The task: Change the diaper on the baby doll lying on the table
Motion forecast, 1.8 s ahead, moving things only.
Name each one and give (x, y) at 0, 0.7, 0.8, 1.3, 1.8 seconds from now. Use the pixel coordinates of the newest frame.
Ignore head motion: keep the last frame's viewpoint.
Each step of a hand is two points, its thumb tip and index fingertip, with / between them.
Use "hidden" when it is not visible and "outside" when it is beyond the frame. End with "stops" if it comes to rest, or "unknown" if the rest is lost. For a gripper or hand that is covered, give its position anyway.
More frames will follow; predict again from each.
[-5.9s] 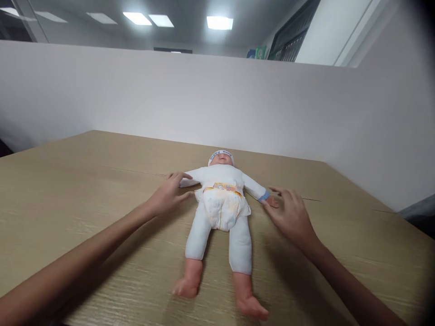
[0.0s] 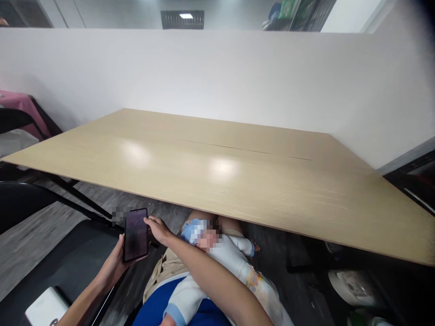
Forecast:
black smartphone: (136, 235) (138, 236) (137, 235) (125, 243) (114, 254)
left hand: (125, 233)/(137, 228) (133, 246)/(138, 228) (133, 245)/(137, 228) (121, 244)/(127, 239) (125, 240)/(121, 238)
right hand: (141, 216)/(143, 223) (234, 246)/(223, 253) (247, 252)/(235, 257) (263, 259)/(252, 259) (253, 268)/(247, 265)

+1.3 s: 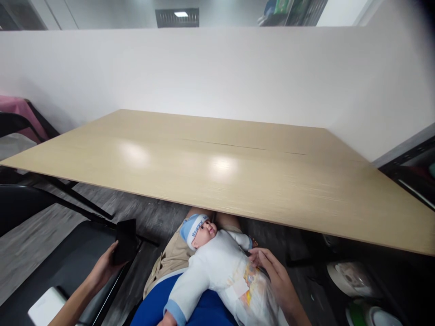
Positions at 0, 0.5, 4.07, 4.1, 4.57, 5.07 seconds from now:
baby doll in white outfit: (219, 265) (219, 265) (218, 254) (220, 249) (228, 199) (230, 176)
black smartphone: (125, 242) (114, 253) (111, 249) (111, 249) hidden hidden
left hand: (121, 242)/(127, 238) (124, 239)/(121, 237) (182, 262)/(186, 239) (183, 253)/(188, 232) (195, 190)/(199, 180) (196, 170)/(198, 164)
right hand: (259, 251)/(250, 253) (250, 261)/(245, 258) (256, 236)/(245, 222) (258, 230)/(249, 219) (259, 195)/(262, 195) (263, 182)/(262, 180)

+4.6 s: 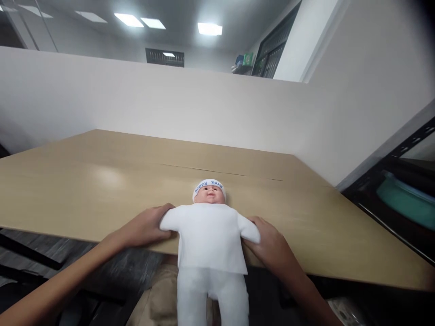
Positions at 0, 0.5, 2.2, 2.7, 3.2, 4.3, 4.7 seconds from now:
baby doll in white outfit: (209, 240) (211, 205) (212, 160) stops
white diaper with orange print: hidden hidden (213, 262) (214, 267) (215, 274) (205, 276) (203, 248)
left hand: (171, 231)/(176, 215) (174, 202)/(176, 194) (202, 253)/(202, 242) unknown
right hand: (243, 232)/(246, 231) (246, 212)/(245, 210) unknown

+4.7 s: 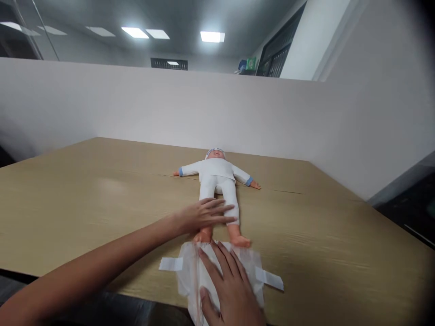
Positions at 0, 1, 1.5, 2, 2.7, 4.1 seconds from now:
baby doll in white outfit: (217, 170) (210, 157) (212, 161) (214, 171) (214, 171) (215, 174)
white diaper with orange print: (207, 290) (213, 232) (213, 211) (214, 211) (214, 211) (215, 194)
left hand: (201, 214)/(229, 214) (228, 171)/(235, 162) (224, 181)/(231, 171) (202, 206)/(211, 195) (189, 210)/(202, 208) (199, 167)/(200, 173)
right hand: (208, 284)/(198, 245) (202, 202)/(201, 189) (219, 191)/(215, 187) (240, 210)/(227, 204) (242, 213)/(229, 209) unknown

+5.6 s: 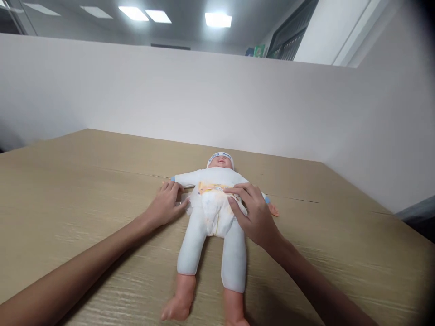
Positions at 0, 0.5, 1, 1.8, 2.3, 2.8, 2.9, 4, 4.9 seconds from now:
baby doll in white outfit: (220, 179) (220, 179) (220, 179) (220, 179) (220, 179) (220, 179) (220, 179) (220, 179) outside
white diaper with orange print: (216, 208) (213, 214) (216, 214) (218, 210) (219, 213) (218, 213) (219, 213) (220, 213) outside
left hand: (188, 199)/(184, 195) (198, 180)/(185, 191) (208, 181)/(203, 182) (216, 233)/(201, 229) (215, 232)/(205, 233) (211, 227)/(200, 217) (211, 227)/(198, 211) (186, 207)/(185, 195) outside
right hand: (231, 198)/(223, 193) (199, 194)/(200, 187) (212, 187)/(204, 174) (223, 234)/(230, 242) (221, 240)/(221, 239) (227, 232)/(235, 226) (230, 230)/(236, 228) (261, 225)/(258, 219) outside

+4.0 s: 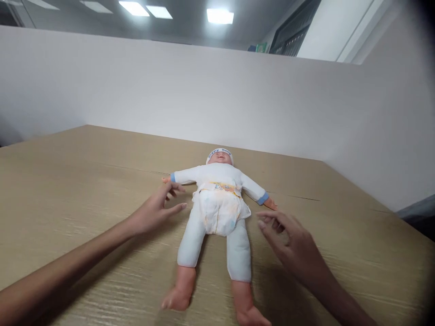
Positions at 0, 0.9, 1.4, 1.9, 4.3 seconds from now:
baby doll in white outfit: (220, 178) outside outside outside outside
white diaper with orange print: (220, 208) outside outside outside outside
left hand: (186, 202)/(185, 190) outside outside outside outside
right hand: (261, 221)/(259, 215) outside/(272, 321) outside outside outside

